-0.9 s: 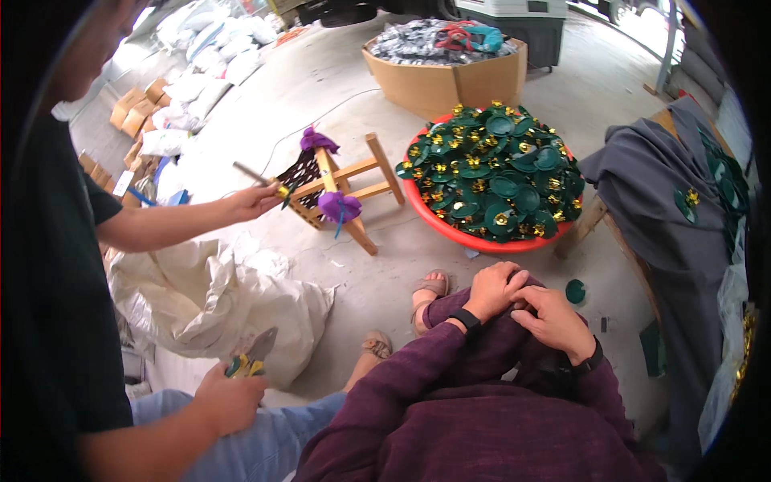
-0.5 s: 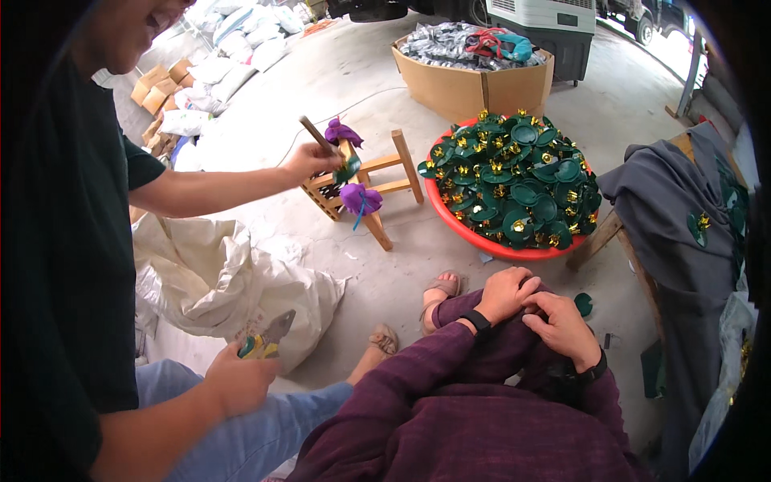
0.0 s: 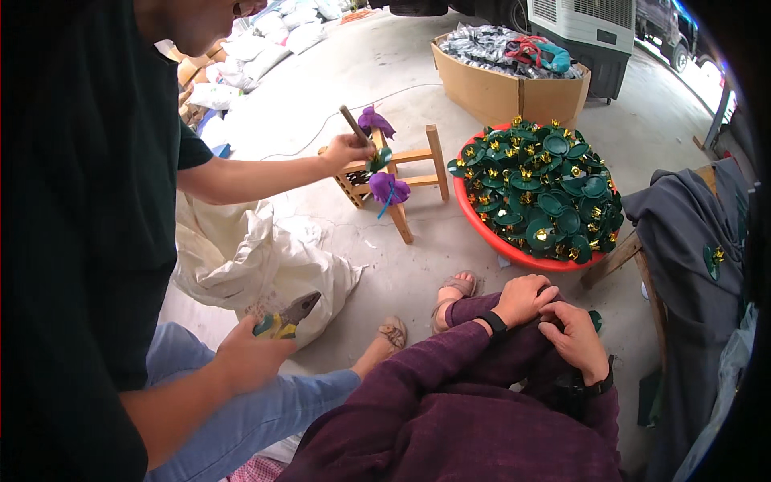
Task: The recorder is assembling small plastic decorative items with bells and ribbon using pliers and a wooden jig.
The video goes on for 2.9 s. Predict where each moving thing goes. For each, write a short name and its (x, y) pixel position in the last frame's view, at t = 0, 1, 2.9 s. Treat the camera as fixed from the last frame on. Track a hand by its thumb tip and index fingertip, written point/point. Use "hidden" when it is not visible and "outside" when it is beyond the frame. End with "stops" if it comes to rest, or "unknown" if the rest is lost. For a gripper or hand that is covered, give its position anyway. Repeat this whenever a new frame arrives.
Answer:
pliers with yellow-green handles: (286, 319) (286, 319) (556, 198)
thin brown rod: (355, 127) (355, 127) (369, 181)
left hand: (554, 291)/(546, 288) (556, 289)/(548, 286) (383, 191)/(371, 179)
right hand: (545, 328)/(543, 313) (550, 327)/(549, 314) (538, 259)/(513, 204)

